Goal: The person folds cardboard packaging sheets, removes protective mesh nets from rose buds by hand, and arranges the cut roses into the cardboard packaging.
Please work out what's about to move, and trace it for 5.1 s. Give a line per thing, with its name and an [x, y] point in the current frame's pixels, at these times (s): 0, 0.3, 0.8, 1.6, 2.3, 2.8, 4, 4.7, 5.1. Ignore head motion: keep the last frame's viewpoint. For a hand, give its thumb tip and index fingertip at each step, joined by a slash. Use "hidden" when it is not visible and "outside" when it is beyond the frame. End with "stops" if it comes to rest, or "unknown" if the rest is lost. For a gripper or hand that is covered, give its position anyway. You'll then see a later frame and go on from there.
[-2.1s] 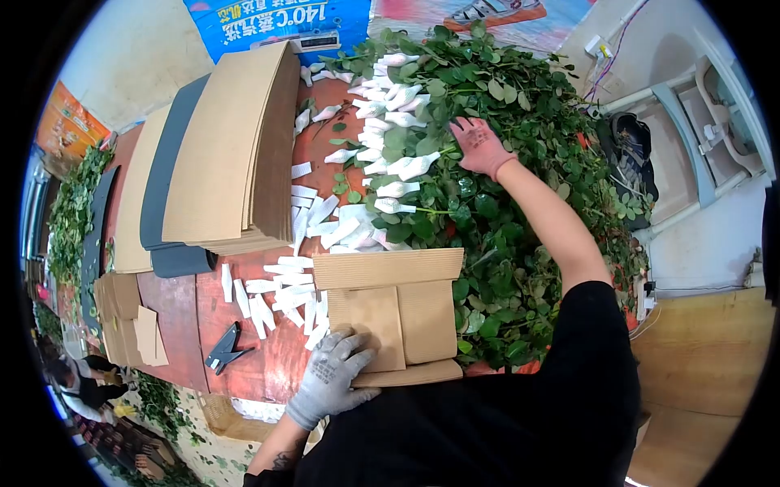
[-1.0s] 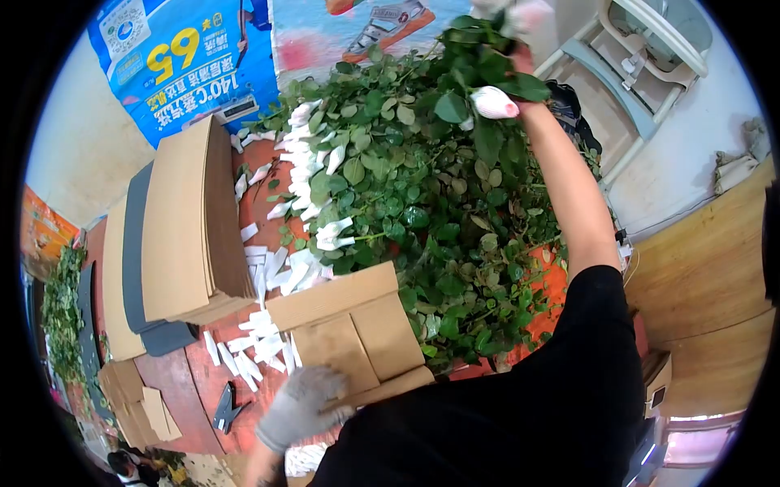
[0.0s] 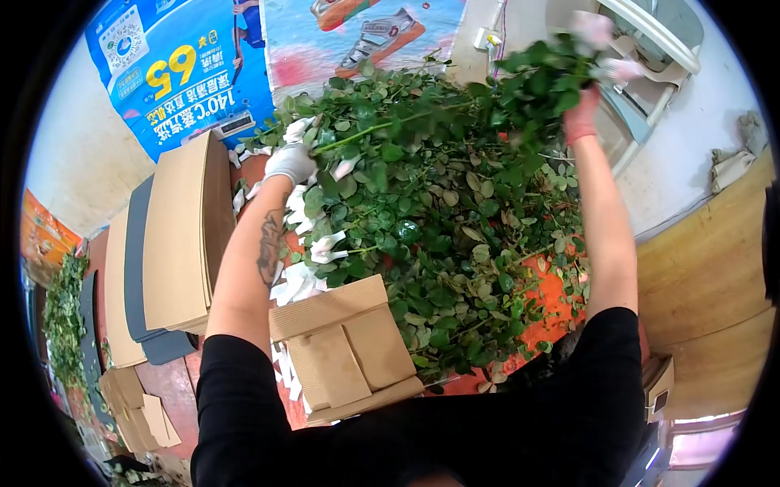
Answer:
bunch of pink roses: [542, 85] [575, 84] [401, 185] [657, 109] [390, 342] [374, 360] [400, 360] [357, 367] [356, 351]
white mesh bud net: hidden hidden hidden hidden [352, 403] [332, 391] hidden [329, 400] [335, 399]
left hand: [312, 164]/[310, 156] [330, 161]/[333, 151] [336, 181]/[348, 173] [217, 285]/[225, 248] [354, 435]/[341, 403] [349, 436]/[336, 403] [323, 394]/[323, 376] [323, 411]/[319, 389] [324, 407]/[324, 395]
right hand: [554, 82]/[558, 72] [588, 83]/[588, 70] [396, 190]/[381, 156] [705, 107]/[704, 92] [428, 332]/[387, 313] [388, 376]/[369, 338] [709, 163]/[707, 152] [369, 364]/[346, 358] [368, 394]/[347, 379]

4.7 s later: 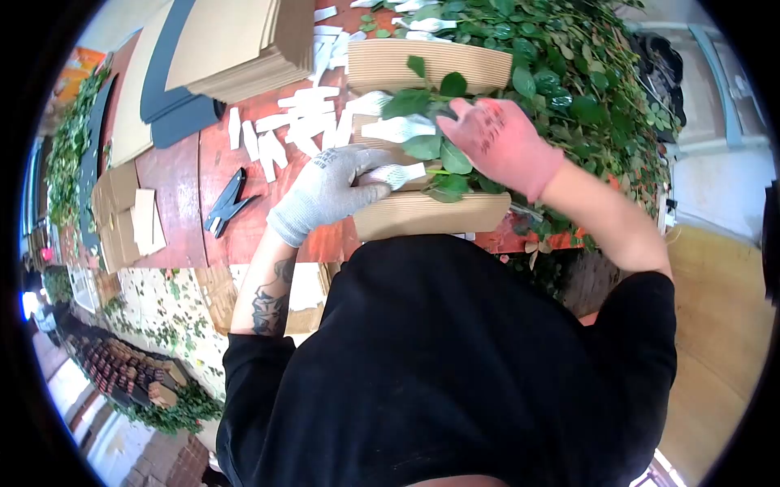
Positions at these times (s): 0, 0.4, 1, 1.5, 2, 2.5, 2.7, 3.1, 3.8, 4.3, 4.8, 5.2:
bunch of pink roses: [453, 140] [449, 127] [456, 130] [468, 128] [467, 119] [455, 121] [458, 124] [465, 127] [464, 128] [439, 140] [440, 145] [442, 148]
white mesh bud net: [396, 175] [402, 179] [404, 179] [302, 146] hidden hidden hidden hidden hidden hidden hidden hidden
white mesh bud net: hidden hidden hidden hidden [419, 92] [397, 157] [399, 159] [383, 160] [333, 183] [300, 200] stops
white mesh bud net: hidden hidden hidden hidden [392, 124] [392, 124] [392, 124] [392, 124] [392, 124] [395, 135] [404, 136] hidden
left hand: [382, 188]/[387, 158] [382, 185]/[387, 172] [392, 184]/[378, 178] [293, 170]/[288, 163] [409, 213]/[410, 186] [403, 206]/[413, 187] [381, 178]/[385, 160] [358, 162]/[355, 156] [393, 157]/[408, 148] [391, 191]/[417, 169] [387, 141]/[386, 130] [338, 147]/[343, 126]
right hand: [470, 141]/[446, 121] [444, 186]/[427, 157] [450, 188]/[428, 158] [448, 189]/[424, 161] [460, 158]/[451, 122] [438, 165]/[426, 142] [444, 167]/[429, 144] [445, 164]/[426, 139] [439, 181]/[430, 157] [450, 144]/[436, 126] [453, 144]/[433, 128] [452, 147]/[430, 131]

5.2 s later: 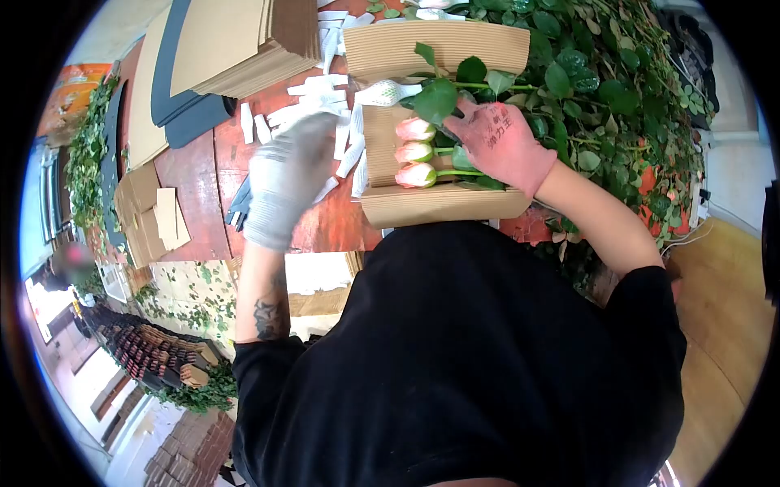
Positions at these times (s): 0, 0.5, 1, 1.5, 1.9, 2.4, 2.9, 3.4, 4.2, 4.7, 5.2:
bunch of pink roses: [457, 136] [466, 159] [465, 144] [464, 149] [463, 149] [461, 149] [462, 146] [466, 143] [457, 143] [461, 132] [505, 146]
white mesh bud net: [386, 93] [376, 94] [419, 106] [417, 105] [401, 108] hidden hidden hidden hidden hidden hidden
left hand: [341, 144]/[346, 120] [433, 179]/[422, 148] [427, 179]/[418, 144] [394, 107]/[389, 98] [364, 116]/[361, 109] [366, 155]/[360, 118] [435, 187]/[426, 135] [381, 131]/[379, 104] [424, 201]/[416, 158] [430, 196]/[418, 141] [451, 181]/[430, 113]
right hand: [468, 136]/[444, 118] [412, 104]/[390, 81] [470, 121]/[447, 96] [465, 110]/[442, 92] [463, 110]/[442, 93] [461, 107]/[439, 91] [464, 112]/[442, 99] [480, 121]/[455, 97] [460, 135]/[440, 108] [455, 134]/[439, 108] [482, 120]/[459, 92]

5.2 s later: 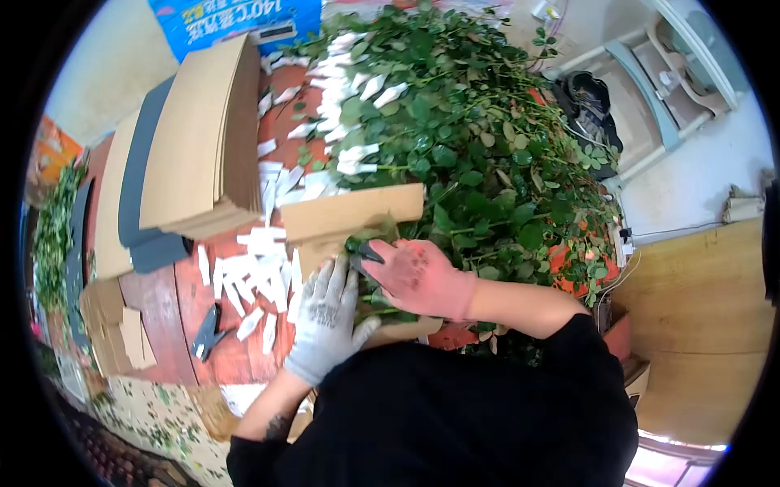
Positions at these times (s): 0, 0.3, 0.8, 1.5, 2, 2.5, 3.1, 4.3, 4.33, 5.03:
rose with netted bud: [420, 85] [420, 85] [432, 120] [650, 165] [556, 112] [561, 41] [433, 163] stops
long-stemmed pink rose: hidden hidden hidden hidden [428, 90] [428, 90] [432, 80] [390, 238] stops
white mesh bud net: hidden hidden hidden hidden [391, 96] [391, 96] [391, 96] [327, 253] [327, 251] [331, 245]
left hand: [373, 320]/[350, 271] [372, 320]/[349, 270] [374, 320]/[352, 272] [373, 319]/[356, 274] [370, 315]/[355, 273] [370, 318]/[350, 274] [369, 317]/[354, 273] [366, 314]/[348, 278] [366, 313]/[348, 277] [315, 256]/[313, 244]
right hand: [389, 270]/[370, 252] [407, 138]/[398, 131] [438, 122]/[441, 122] [648, 86]/[644, 73] [565, 120]/[557, 108] [570, 63]/[557, 43] [429, 95]/[422, 86] [391, 253]/[368, 240] [388, 250]/[367, 237] [379, 247]/[357, 234]

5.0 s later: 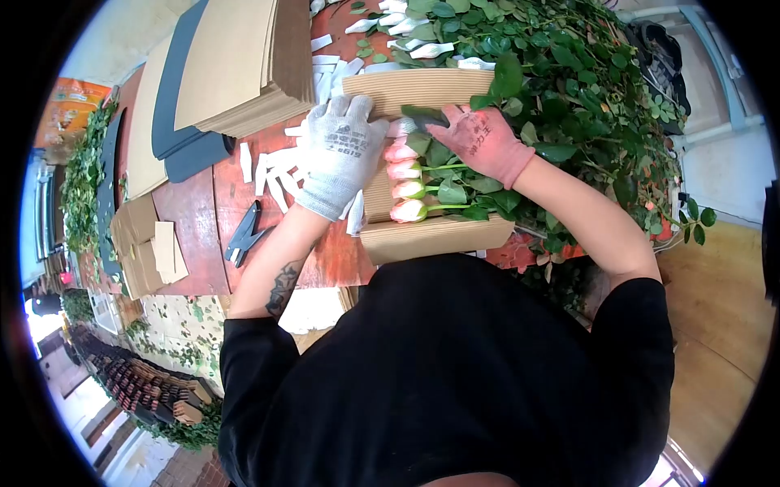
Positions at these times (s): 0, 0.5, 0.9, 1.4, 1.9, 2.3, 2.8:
long-stemmed pink rose: [469, 124] [466, 127] [487, 131] [525, 138] [508, 131] [494, 122] [449, 119]
white mesh bud net: [397, 127] [338, 146] hidden hidden hidden hidden hidden
left hand: [378, 137]/[377, 124] [306, 153]/[309, 135] [428, 188]/[415, 131] [423, 187]/[416, 131] [420, 189]/[412, 131] [414, 157]/[409, 134] [369, 178]/[397, 156]
right hand: [451, 136]/[426, 120] [463, 114]/[449, 97] [458, 163]/[441, 132] [566, 163]/[563, 149] [554, 139]/[547, 115] [573, 108]/[577, 77] [436, 153]/[430, 140]

